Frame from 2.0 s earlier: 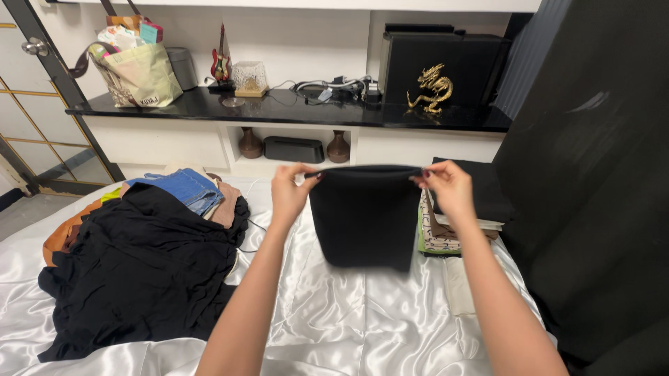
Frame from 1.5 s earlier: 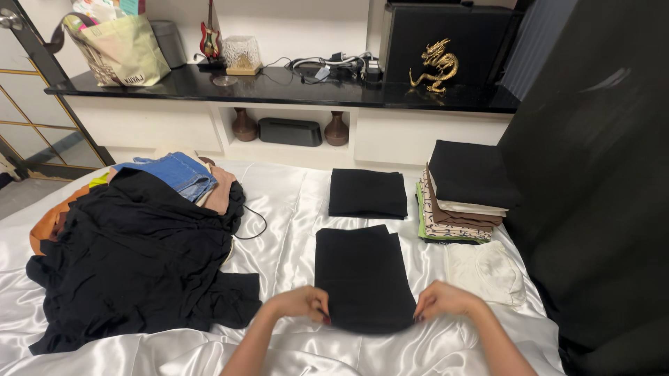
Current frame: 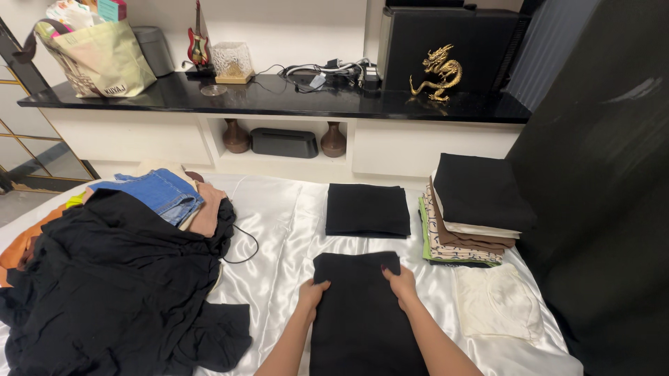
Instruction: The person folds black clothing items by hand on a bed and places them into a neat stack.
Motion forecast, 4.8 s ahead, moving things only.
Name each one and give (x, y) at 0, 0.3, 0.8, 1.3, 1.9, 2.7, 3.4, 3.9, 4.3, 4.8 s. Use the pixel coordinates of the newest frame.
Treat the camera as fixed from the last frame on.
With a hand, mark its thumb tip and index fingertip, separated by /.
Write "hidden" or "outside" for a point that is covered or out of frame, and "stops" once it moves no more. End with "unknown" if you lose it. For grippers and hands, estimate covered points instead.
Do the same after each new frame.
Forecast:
black folded garment: (360, 313) (361, 294) (359, 297) (361, 306) (359, 301) (360, 311) (365, 307) (378, 302) (368, 262) (364, 209)
left hand: (329, 280)/(324, 278) (326, 249)/(304, 227) (303, 317)/(318, 288) (301, 332)/(313, 328) (314, 301)/(310, 302) (327, 305)/(312, 286) (339, 309)/(318, 290) (337, 284)/(328, 276) (328, 256)/(319, 252) (333, 208)/(323, 198)
right hand: (382, 267)/(384, 268) (392, 239)/(414, 222) (405, 296)/(406, 272) (412, 340)/(398, 333) (403, 301)/(409, 299) (395, 306)/(404, 288) (405, 302)/(416, 283) (358, 325)/(350, 331) (408, 264)/(410, 257) (394, 214)/(404, 210)

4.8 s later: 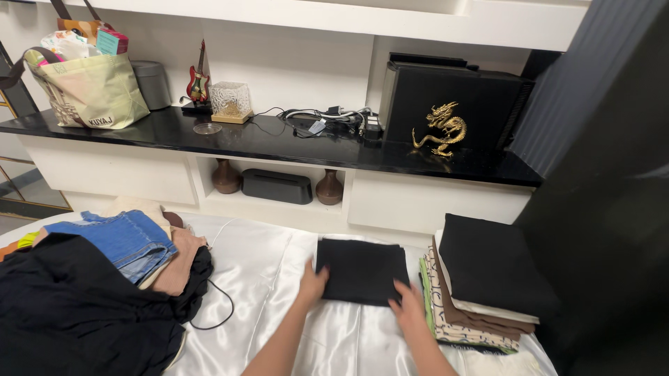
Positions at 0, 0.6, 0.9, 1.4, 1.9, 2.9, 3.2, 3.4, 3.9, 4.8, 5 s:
black tank top with red label: (68, 313) (68, 313) (68, 313) (68, 313) (68, 313) (68, 313) (68, 313) (68, 313) (68, 313) (68, 313) (107, 345)
left hand: (326, 269)/(316, 255) (323, 276)/(314, 258) (333, 276)/(319, 252) (341, 292)/(326, 269) outside/(284, 369) (298, 324)/(293, 305) (296, 324)/(292, 306) (297, 326)/(293, 307) (298, 332)/(294, 312) outside outside
right hand: (397, 282)/(408, 275) (402, 282)/(406, 272) (393, 277)/(401, 257) (378, 304)/(402, 288) outside/(393, 353) (324, 265)/(334, 239) (326, 256)/(337, 238) (325, 257)/(335, 235) (332, 275)/(345, 251) outside outside

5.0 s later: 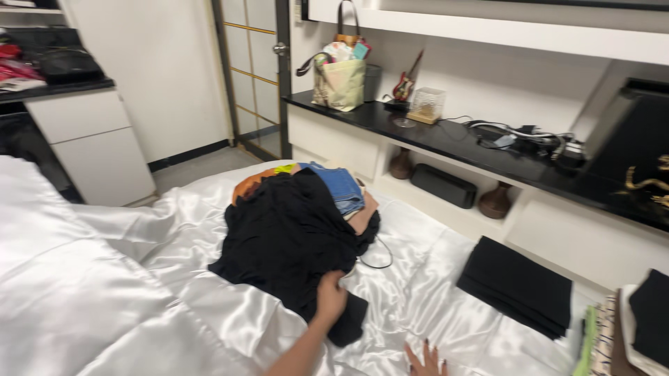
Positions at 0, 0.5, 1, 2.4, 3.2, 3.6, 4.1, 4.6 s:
black tank top with red label: (293, 242) (289, 239) (289, 243) (593, 360) (492, 349) (498, 328) (536, 298) (453, 362)
left hand: (343, 285)/(341, 273) (319, 286)/(303, 257) (311, 263)/(307, 262) (430, 299)/(438, 287) (417, 244)/(419, 250) (420, 229)/(417, 235) (400, 226)/(400, 220) (368, 333)/(363, 336)
right hand: (408, 362)/(401, 336) (402, 356)/(398, 333) outside/(406, 357) outside outside outside outside outside

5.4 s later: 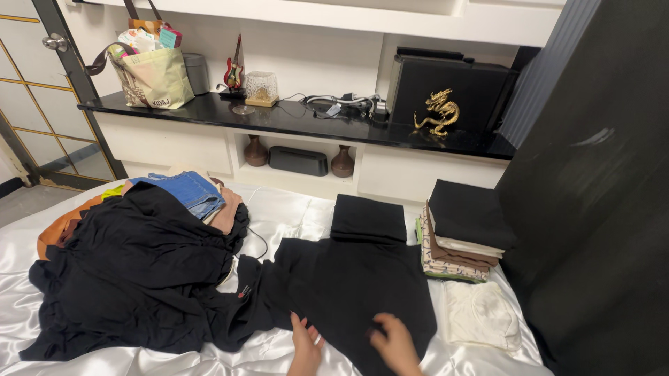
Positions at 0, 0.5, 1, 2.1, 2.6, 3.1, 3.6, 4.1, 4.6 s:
black tank top with red label: (350, 292) (348, 296) (345, 309) (363, 286) (349, 275) (368, 260) (374, 291) (371, 238) (359, 304)
left hand: (290, 314)/(304, 319) (294, 324)/(315, 322) (294, 309)/(317, 309) (334, 235)/(362, 245) (319, 222)/(349, 233) (271, 204)/(304, 210) (288, 225)/(286, 226) (268, 213)/(261, 216) (277, 317)/(271, 322)
right hand: (371, 333)/(377, 317) (374, 349)/(387, 332) (363, 347)/(369, 338) (414, 247)/(402, 251) (417, 263)/(383, 276) (494, 221)/(476, 214) (468, 228)/(464, 222) (500, 241)/(505, 238) (435, 330)/(443, 341)

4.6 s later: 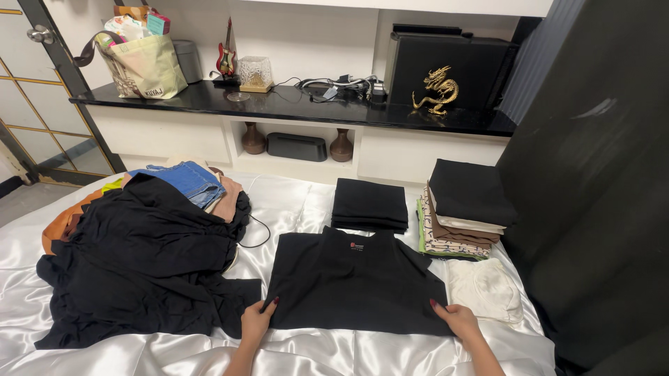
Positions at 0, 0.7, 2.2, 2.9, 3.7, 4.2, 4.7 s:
black tank top with red label: (358, 284) (356, 286) (353, 243) (351, 280) stops
left hand: (278, 300)/(272, 306) (256, 295)/(262, 302) (252, 252)/(244, 238) (254, 301)/(247, 294) (299, 306)/(287, 285) (353, 272)/(350, 252) (356, 257)/(360, 241)
right hand: (432, 305)/(440, 314) (447, 300)/(442, 303) (458, 262)/(456, 269) (443, 317)/(451, 322) (386, 298)/(402, 277) (362, 272)/(366, 253) (361, 273)/(365, 253)

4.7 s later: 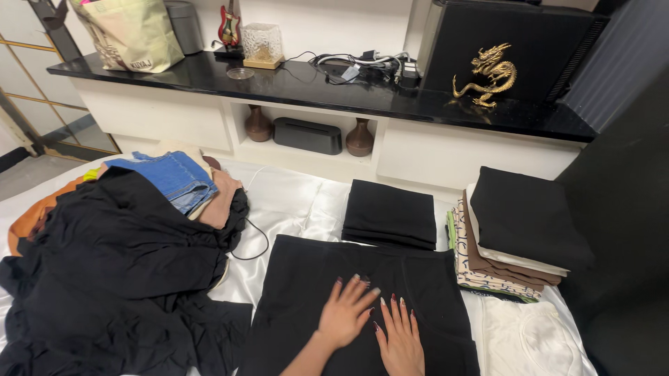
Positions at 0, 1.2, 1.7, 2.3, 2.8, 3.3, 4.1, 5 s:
black tank top with red label: (361, 310) (361, 310) (361, 310) (361, 310) (367, 313) (369, 308) (369, 307) (379, 326)
left hand: (373, 309)/(379, 287) (280, 270)/(272, 251) (339, 318)/(334, 292) (312, 350)/(304, 319) (272, 367)/(258, 339) (248, 375)/outside (367, 348)/(332, 306) (385, 366)/(364, 320)
right hand: (378, 327)/(385, 300) (417, 274)/(429, 259) (391, 323)/(405, 293) (393, 359)/(411, 324) outside/(487, 358) outside (391, 373)/(389, 340) (411, 359)/(416, 335)

